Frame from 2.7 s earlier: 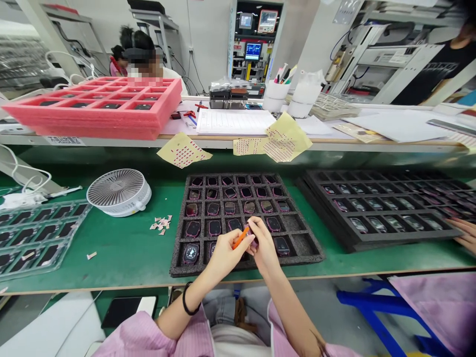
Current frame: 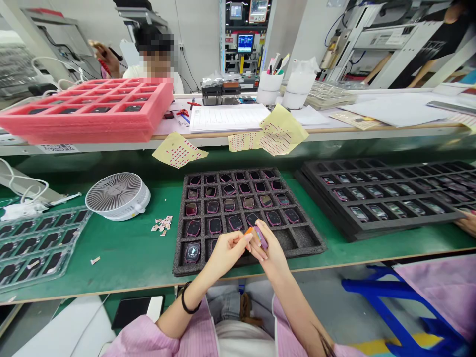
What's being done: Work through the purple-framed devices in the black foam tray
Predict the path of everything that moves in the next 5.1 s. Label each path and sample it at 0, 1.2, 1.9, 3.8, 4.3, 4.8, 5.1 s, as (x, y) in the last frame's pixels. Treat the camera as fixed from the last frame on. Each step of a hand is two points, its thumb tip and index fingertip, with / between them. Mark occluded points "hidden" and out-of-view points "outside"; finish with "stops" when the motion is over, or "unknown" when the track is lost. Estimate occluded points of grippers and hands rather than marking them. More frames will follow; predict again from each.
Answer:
orange pry tool: (248, 232) (193, 223) (234, 241) (254, 237) (232, 232) (157, 225) (172, 220)
purple-framed device: (261, 238) hidden hidden (282, 241) stops
purple-framed device: (261, 243) (261, 243) (261, 245) hidden (252, 234) (253, 242) (260, 244)
left hand: (255, 237)/(251, 252) (192, 227)/(197, 226) (240, 239)/(244, 244) (253, 240)/(255, 254) (238, 230)/(235, 243) (161, 226)/(163, 230) (171, 226)/(178, 222)
right hand: (256, 224)/(256, 230) (256, 242)/(257, 238) (259, 244)/(259, 241) unknown

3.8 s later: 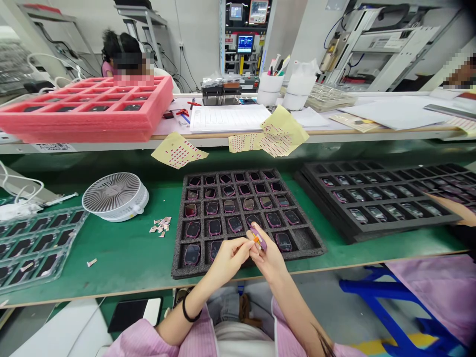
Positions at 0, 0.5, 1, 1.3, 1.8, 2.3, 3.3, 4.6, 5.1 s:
orange pry tool: (255, 240) (233, 234) (156, 226) (172, 222) (238, 239) (241, 242) (163, 228) (224, 241) (224, 245)
purple-framed device: hidden (254, 237) (256, 244) (265, 246) stops
purple-framed device: (238, 250) (238, 250) (238, 250) (238, 250) (246, 232) (246, 237) (239, 247) hidden hidden
purple-framed device: (215, 251) (215, 251) (215, 251) (215, 251) (215, 251) (215, 251) (215, 251) (230, 238) (230, 240)
left hand: (254, 242)/(256, 257) (238, 233)/(236, 245) (160, 227)/(162, 231) (171, 228)/(177, 224) (233, 243)/(237, 256) (237, 243)/(238, 261) (168, 229)/(169, 238) (219, 244)/(223, 259) (222, 247)/(224, 265)

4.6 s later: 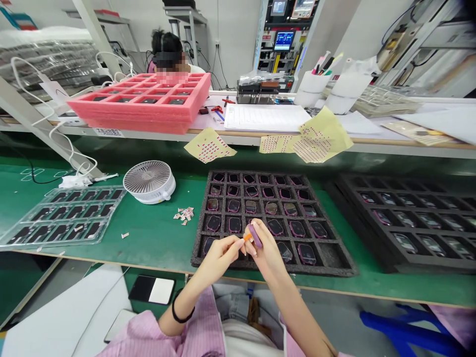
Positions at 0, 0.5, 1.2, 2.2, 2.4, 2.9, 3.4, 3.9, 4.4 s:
orange pry tool: (246, 238) (247, 242) (219, 230) (187, 224) (200, 234) (226, 238) (226, 240) (211, 236) (179, 227)
purple-framed device: (255, 236) (254, 239) (246, 235) (236, 248) stops
purple-framed device: (209, 245) (209, 245) hidden (202, 252) (214, 239) (231, 236) (230, 238) (223, 237) (210, 249)
left hand: (243, 240)/(244, 255) (246, 243)/(244, 261) (225, 231)/(220, 244) (187, 228)/(190, 234) (200, 237)/(204, 247) (223, 241)/(225, 257) (224, 241)/(226, 257) (222, 235)/(219, 246) (185, 224)/(185, 232)
right hand: (253, 223)/(252, 227) (250, 226)/(249, 232) (251, 225)/(249, 227) (200, 256)/(200, 252) (211, 233)/(212, 231) (225, 222)/(227, 228) (225, 224)/(220, 226) (220, 228)/(220, 224) (204, 244)/(201, 242)

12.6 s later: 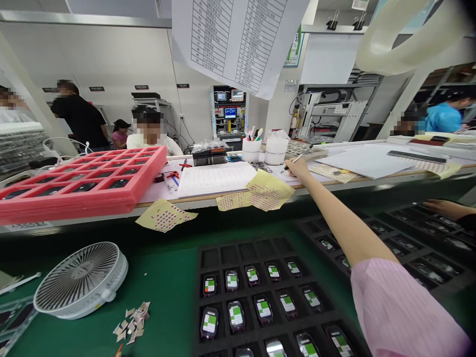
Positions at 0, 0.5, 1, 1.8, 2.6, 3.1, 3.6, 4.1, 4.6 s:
orange pry tool: hidden hidden hidden outside (240, 281) (231, 261) (227, 264) (232, 266) (242, 269)
black foam tray of green-labelled devices: (271, 307) (271, 307) (271, 307) (261, 298) stops
device with green label: (210, 286) (210, 286) (210, 286) (210, 286) (210, 286) (208, 283) (206, 280) (200, 273) (211, 273)
device with green label: (232, 280) (232, 280) (232, 280) (232, 280) (232, 280) (232, 280) (223, 278) (224, 271) (234, 270)
right hand: (285, 164)/(286, 165) (281, 157)/(283, 164) (296, 168)/(289, 159) (346, 338)/(336, 315) (232, 283)/(231, 287) (224, 266)/(224, 264) (220, 271)/(219, 271) (221, 283)/(219, 264) (235, 274)/(230, 255)

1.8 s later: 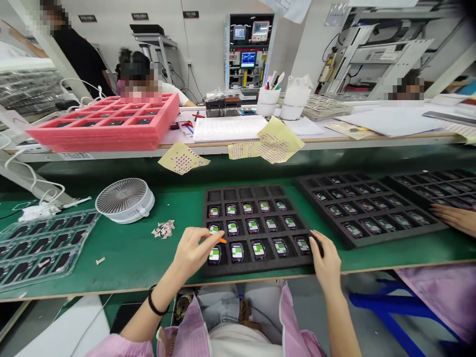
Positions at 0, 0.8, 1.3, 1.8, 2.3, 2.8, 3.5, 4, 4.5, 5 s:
orange pry tool: (218, 238) (241, 209) (234, 199) (231, 201) (235, 200) (243, 200) stops
device with green label: (214, 211) (214, 211) (214, 210) (214, 209) (209, 203) (219, 202) (218, 205) stops
device with green label: (231, 209) (231, 209) (231, 209) (227, 209) (229, 202) (237, 198) (233, 199) stops
left hand: (211, 239)/(220, 234) (212, 207)/(211, 209) (218, 207)/(214, 207) (213, 204)/(218, 205) (216, 207)/(213, 196) (222, 204)/(220, 195) (219, 204)/(219, 198) stops
right hand: (312, 242)/(309, 233) (234, 209)/(233, 212) (229, 202)/(228, 201) (225, 205)/(224, 205) (226, 210)/(224, 199) (237, 201)/(234, 191) (237, 200)/(232, 192) stops

